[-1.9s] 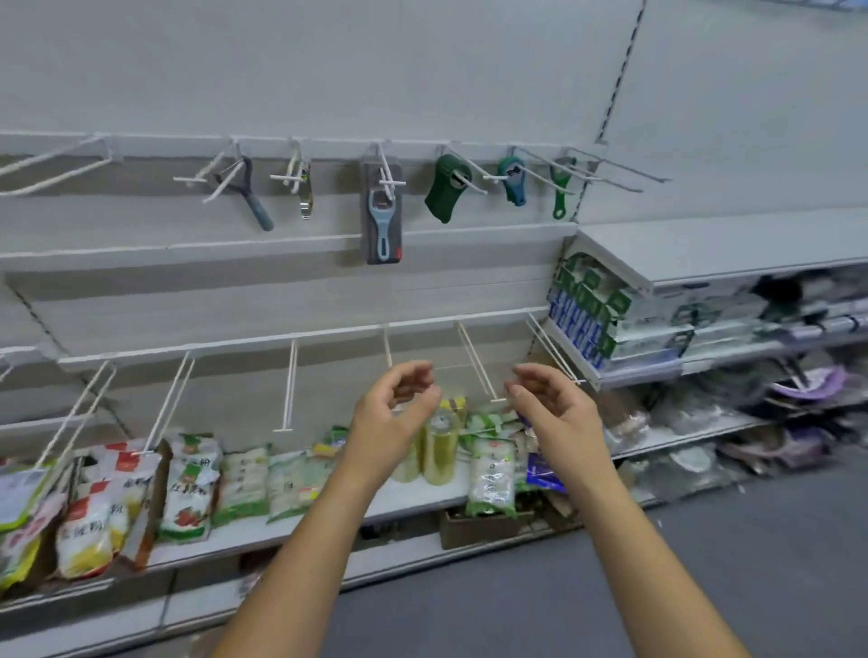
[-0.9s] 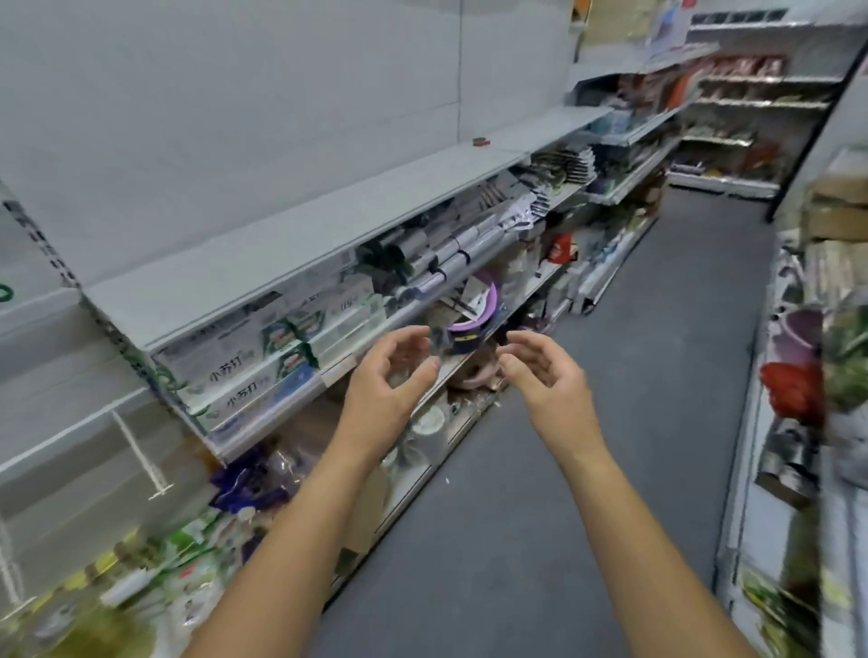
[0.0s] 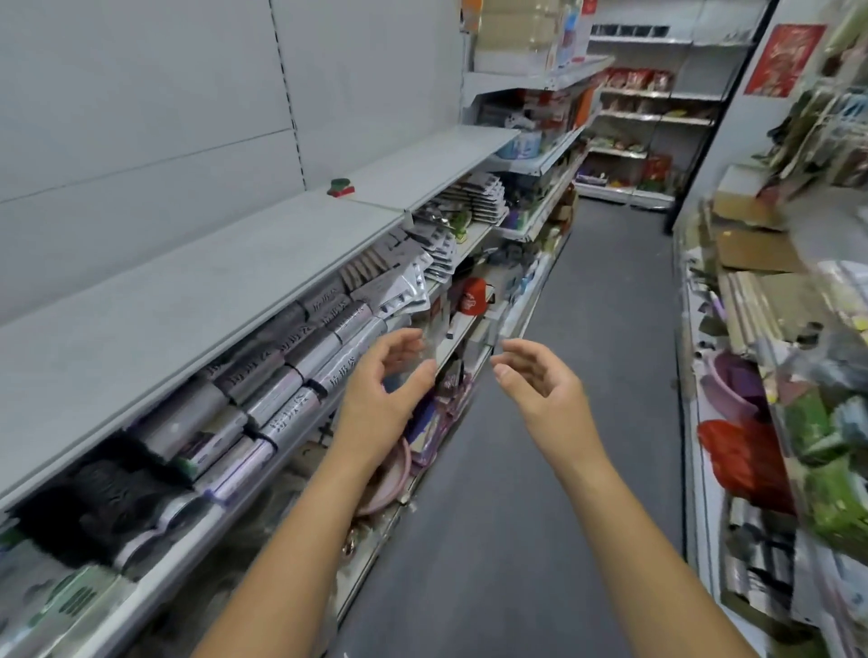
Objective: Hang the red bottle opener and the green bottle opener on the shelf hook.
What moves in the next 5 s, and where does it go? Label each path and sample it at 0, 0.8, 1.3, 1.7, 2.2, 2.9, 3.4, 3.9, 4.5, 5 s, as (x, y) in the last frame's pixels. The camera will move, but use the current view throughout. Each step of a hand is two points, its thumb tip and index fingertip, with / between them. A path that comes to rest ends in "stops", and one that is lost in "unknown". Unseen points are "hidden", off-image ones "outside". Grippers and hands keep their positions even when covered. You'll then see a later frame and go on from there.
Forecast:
red keychain bottle opener: (343, 193) (343, 193) (343, 193) (343, 193) (346, 196) (329, 167) (320, 168) (292, 257) outside hidden
dark green bottle opener: (338, 186) (338, 186) (338, 186) (338, 186) (339, 185) (337, 179) (331, 167) (287, 253) (149, 588) hidden
left hand: (435, 363)/(427, 336) (395, 160)/(384, 151) (360, 173)/(333, 167) (348, 186)/(326, 188) (335, 188)/(335, 193) (321, 152)/(325, 152) (309, 150)/(309, 149) (265, 239)/(264, 236) outside unknown
right hand: (494, 368)/(497, 347) (425, 169)/(422, 160) (367, 154)/(361, 148) (346, 173)/(343, 169) (339, 177)/(343, 176) (339, 176)/(340, 168) (326, 152)/(318, 146) (280, 228)/(263, 225) (108, 555)/(62, 577) unknown

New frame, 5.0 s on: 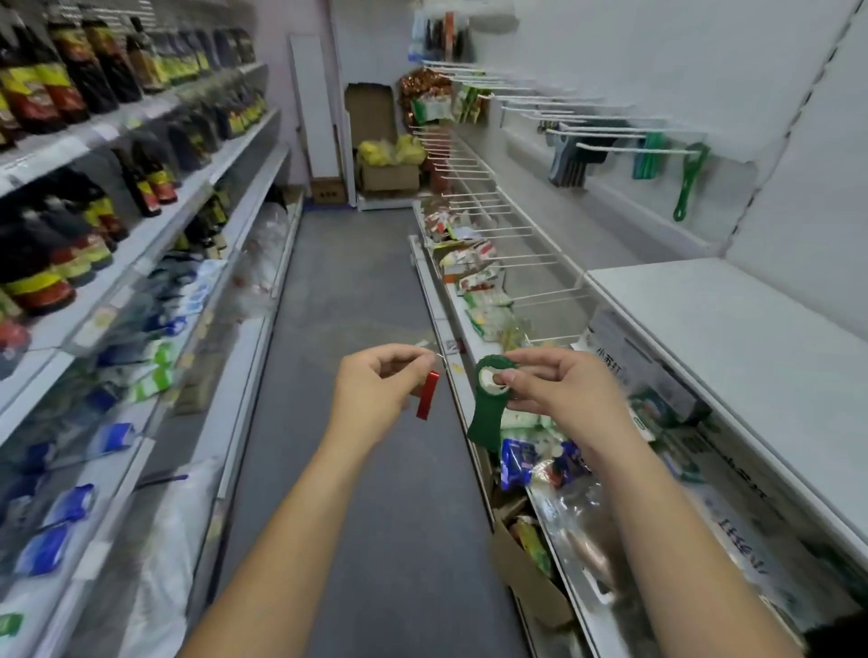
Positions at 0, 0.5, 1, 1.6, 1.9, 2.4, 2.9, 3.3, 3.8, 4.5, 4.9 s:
red keychain bottle opener: (427, 395) (398, 250) (404, 183) (463, 148) (489, 149) (476, 133) (461, 120) (451, 126) (462, 129) (460, 109) (477, 109)
dark green bottle opener: (490, 404) (444, 261) (438, 197) (487, 165) (505, 163) (486, 145) (478, 134) stops
left hand: (427, 358)/(431, 359) (398, 231)/(402, 233) (409, 173)/(410, 171) (469, 140)/(472, 140) (498, 142)/(499, 140) (485, 123)/(486, 122) (470, 109)/(470, 115) (464, 112)/(472, 119) (470, 119)/(477, 113) (474, 94)/(471, 89) (488, 96)/(483, 90)
right hand: (506, 378)/(505, 358) (454, 241)/(453, 231) (445, 184)/(445, 178) (496, 156)/(497, 152) (517, 161)/(519, 154) (502, 144)/(504, 138) (493, 128)/(500, 126) stops

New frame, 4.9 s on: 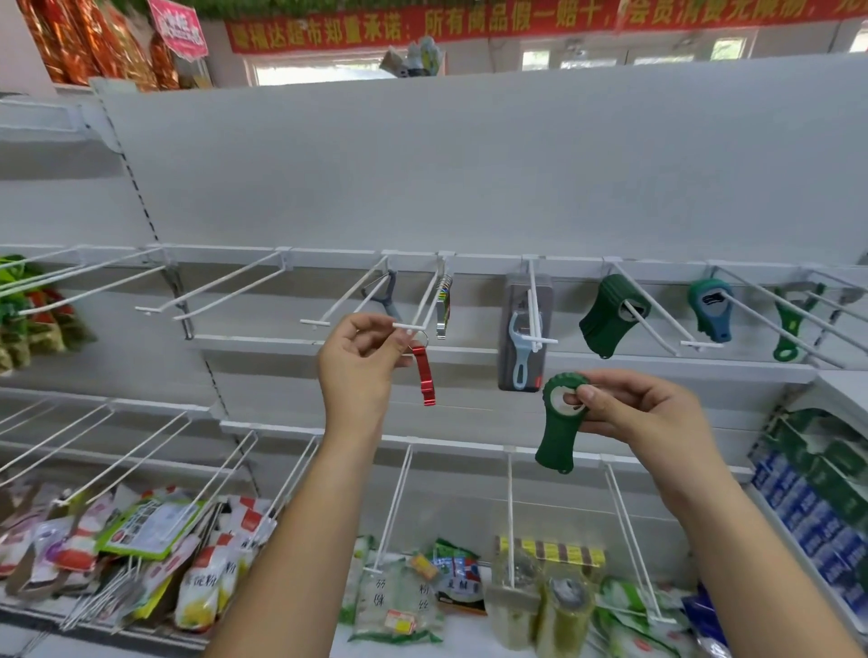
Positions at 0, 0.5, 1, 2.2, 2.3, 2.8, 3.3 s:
red keychain bottle opener: (425, 374) (429, 356) (436, 333) (457, 324) stops
dark green bottle opener: (562, 422) (552, 408) (572, 392) (670, 446) (687, 450) (683, 395) (656, 382)
left hand: (404, 332)/(391, 325) (417, 323)/(413, 310) (429, 300)/(429, 295) (530, 407)/(532, 399) (548, 417)/(554, 410) (543, 415)/(549, 409) (521, 410)/(528, 404)
right hand: (584, 393)/(578, 378) (572, 380)/(567, 367) (593, 368)/(589, 356) (691, 418)/(683, 403) (707, 420)/(701, 405) (719, 369)/(711, 353) (691, 354)/(687, 338)

